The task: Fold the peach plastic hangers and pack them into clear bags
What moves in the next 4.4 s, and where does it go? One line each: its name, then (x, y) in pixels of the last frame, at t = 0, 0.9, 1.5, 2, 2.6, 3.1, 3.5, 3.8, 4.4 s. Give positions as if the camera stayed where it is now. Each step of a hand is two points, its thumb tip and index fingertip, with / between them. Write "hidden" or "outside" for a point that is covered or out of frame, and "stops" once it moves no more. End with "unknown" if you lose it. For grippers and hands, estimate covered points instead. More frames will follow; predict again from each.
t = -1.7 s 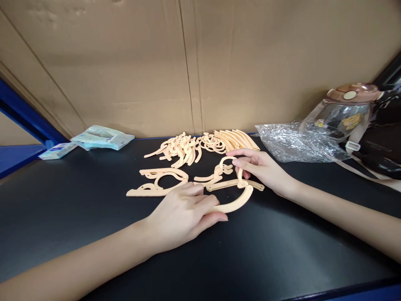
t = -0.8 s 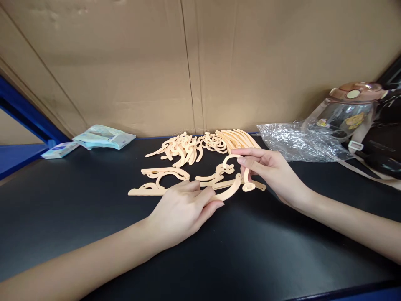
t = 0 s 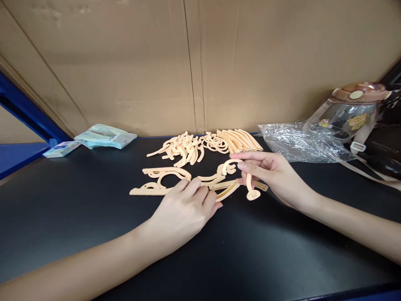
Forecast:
peach plastic hanger hook: (246, 171) (241, 172) (235, 172) (234, 176) (236, 174) (237, 173) (239, 171) (240, 172) (225, 160)
peach plastic hanger arm: (220, 195) (224, 202) (224, 206) (226, 209) (219, 205) (219, 202) (216, 203) (215, 203) (203, 196)
left hand: (218, 201)/(205, 204) (223, 204)/(217, 203) (225, 210)/(222, 202) (230, 215)/(222, 206) (222, 205)/(221, 196) (221, 204)/(225, 194) (220, 205)/(225, 187) (219, 203)/(224, 189) (212, 196)/(218, 191)
right hand: (238, 164)/(228, 158) (237, 167)/(227, 157) (232, 173)/(223, 161) (228, 180)/(219, 168) (230, 179)/(220, 162) (229, 179)/(221, 161) (230, 177)/(223, 156) (231, 178)/(226, 155) (241, 173)/(239, 170)

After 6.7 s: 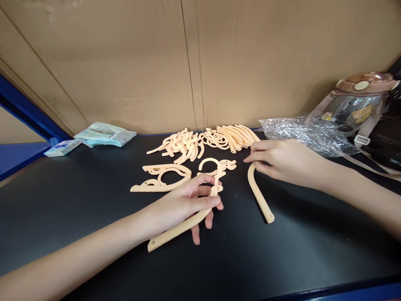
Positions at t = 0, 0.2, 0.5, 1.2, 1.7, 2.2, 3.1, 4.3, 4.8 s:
peach plastic hanger arm: (184, 226) (185, 226) (183, 226) (183, 224) (184, 223) (185, 224) (184, 218) (186, 229) (185, 230)
peach plastic hanger arm: (259, 195) (260, 195) (261, 174) (247, 190) (249, 193) (248, 188) (240, 193) (237, 199) (240, 199)
left hand: (223, 198)/(222, 189) (223, 198)/(221, 188) (224, 198)/(221, 188) (220, 184)/(222, 189) (221, 186)/(222, 192) (222, 186)/(224, 190) (217, 177)/(212, 205) (223, 191)/(234, 207) (224, 195)/(232, 212)
right hand: (254, 161)/(251, 165) (244, 170)/(254, 170) (253, 174)/(253, 175) (240, 197)/(229, 192) (242, 198)/(219, 191) (244, 193)/(224, 190) (235, 200)/(233, 199) (235, 206)/(234, 206) (237, 204)/(245, 211)

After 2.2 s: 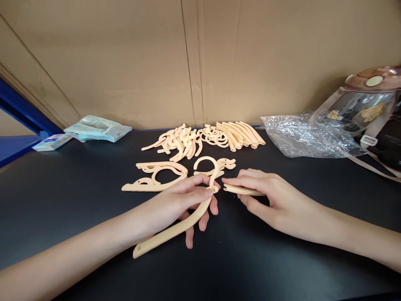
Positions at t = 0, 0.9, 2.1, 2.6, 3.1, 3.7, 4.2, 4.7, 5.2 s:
peach plastic hanger hook: (214, 164) (214, 166) (216, 168) (215, 169) (216, 169) (220, 173) (218, 174) (220, 171) (231, 166)
peach plastic hanger arm: (177, 229) (176, 223) (178, 237) (177, 236) (179, 235) (178, 237) (178, 237) (227, 211) (238, 206)
peach plastic hanger arm: (247, 191) (238, 196) (235, 203) (238, 203) (240, 204) (230, 173) (223, 170) (226, 161) (236, 157)
left hand: (219, 188)/(221, 192) (214, 178)/(208, 209) (220, 194)/(231, 212) (221, 199)/(229, 217) (221, 200)/(226, 220) (224, 204)/(224, 224) (226, 206)/(226, 223) (226, 214)/(232, 204) (223, 219)/(234, 207)
right hand: (243, 195)/(221, 191) (233, 203)/(231, 201) (233, 210)/(232, 209) (235, 208)/(243, 215) (236, 208)/(241, 214) (236, 194)/(229, 184) (236, 197)/(220, 192) (236, 180)/(240, 179) (245, 166)/(243, 159)

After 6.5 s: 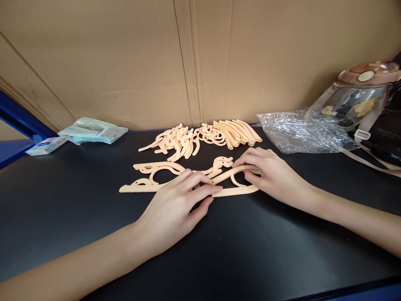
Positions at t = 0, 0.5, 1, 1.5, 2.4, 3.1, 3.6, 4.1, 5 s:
peach plastic hanger hook: (233, 178) (242, 175) (242, 176) (242, 176) hidden hidden hidden (231, 176) (238, 179)
peach plastic hanger arm: (237, 191) (244, 185) (244, 185) (244, 185) hidden hidden (239, 188) (243, 193) (247, 198)
small peach hanger clip: (216, 172) (216, 172) (216, 172) (218, 171) (228, 199) (224, 205) (212, 196) (207, 194) (209, 196)
left hand: (209, 196)/(221, 192) (204, 189)/(211, 185) (205, 189)/(210, 184) (204, 188)/(209, 185) (214, 204)/(221, 202) (221, 211)/(218, 202) (208, 201)/(214, 199) (205, 198)/(203, 206) (206, 198)/(209, 204)
right hand: (248, 170)/(235, 171) (251, 163)/(237, 163) (238, 166)/(233, 169) (237, 165)/(238, 168) (235, 187)/(232, 193) (232, 208)/(232, 204) (239, 181)/(242, 182) (239, 206)/(235, 200) (239, 212)/(238, 208)

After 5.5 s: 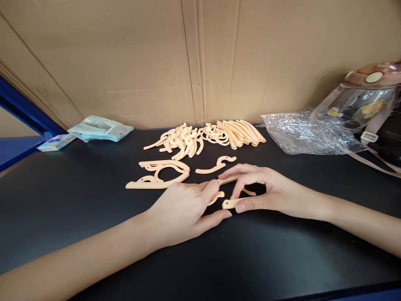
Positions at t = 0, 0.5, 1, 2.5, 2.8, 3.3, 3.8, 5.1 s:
peach plastic hanger hook: (246, 190) (245, 192) (246, 192) (244, 192) (238, 195) (235, 194) (227, 188) (223, 210)
peach plastic hanger arm: (239, 202) (239, 201) (239, 203) (253, 217) (243, 225) (241, 222) (237, 212) (240, 221)
peach plastic hanger arm: (232, 178) (230, 180) (231, 183) (245, 181) (243, 186) (238, 185) (229, 182) (200, 231)
small peach hanger clip: (215, 197) (217, 200) (220, 202) (237, 185) (236, 189) (238, 191) hidden hidden
left hand: (226, 210)/(210, 205) (226, 205)/(213, 204) (224, 208)/(212, 208) (216, 208)/(233, 216) (214, 204)/(228, 216) (231, 224)/(231, 202) (222, 213)/(236, 211) (201, 202)/(229, 199)
right hand: (237, 210)/(234, 206) (236, 211)/(235, 207) (235, 214)/(233, 210) (241, 177)/(224, 167) (241, 175)/(229, 176) (241, 174)/(231, 177) (239, 178)/(230, 183) (237, 192)/(238, 196)

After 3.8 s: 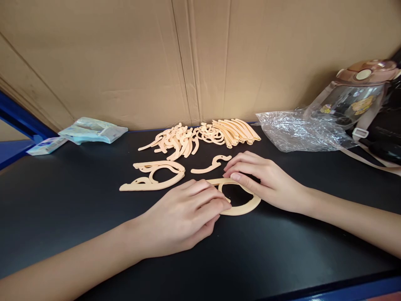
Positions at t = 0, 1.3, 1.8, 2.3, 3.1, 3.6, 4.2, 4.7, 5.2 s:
peach plastic hanger hook: (221, 187) (218, 210) (216, 221) (221, 213) (222, 206) (217, 211) (211, 196) hidden hidden
peach plastic hanger arm: (232, 212) (235, 221) (236, 215) (245, 223) (238, 230) (231, 229) (221, 213) (218, 209) (215, 199)
peach plastic hanger arm: (223, 181) (195, 231) (191, 211) (188, 184) (205, 186) (210, 179) (208, 171) (203, 170) (203, 169)
small peach hanger clip: hidden hidden hidden (195, 180) (219, 179) (220, 181) (217, 174) (214, 171) (214, 171)
small peach hanger clip: (214, 163) (214, 163) (227, 167) (240, 175) (240, 170) (241, 172) (243, 169) (235, 179) (239, 185)
left hand: (217, 213)/(231, 210) (196, 202)/(223, 199) (227, 255)/(238, 217) (210, 241)/(240, 231) (203, 190)/(220, 192) (222, 220)/(227, 216) (205, 194)/(221, 200) (230, 237)/(232, 202) (217, 202)/(213, 204)
right hand: (233, 177)/(225, 182) (232, 191)/(233, 195) (236, 168)/(231, 159) (245, 158)/(243, 163) (243, 172)/(240, 171) (237, 175)/(232, 171) (234, 172)/(235, 172) (236, 177)/(240, 185) (233, 210)/(243, 193)

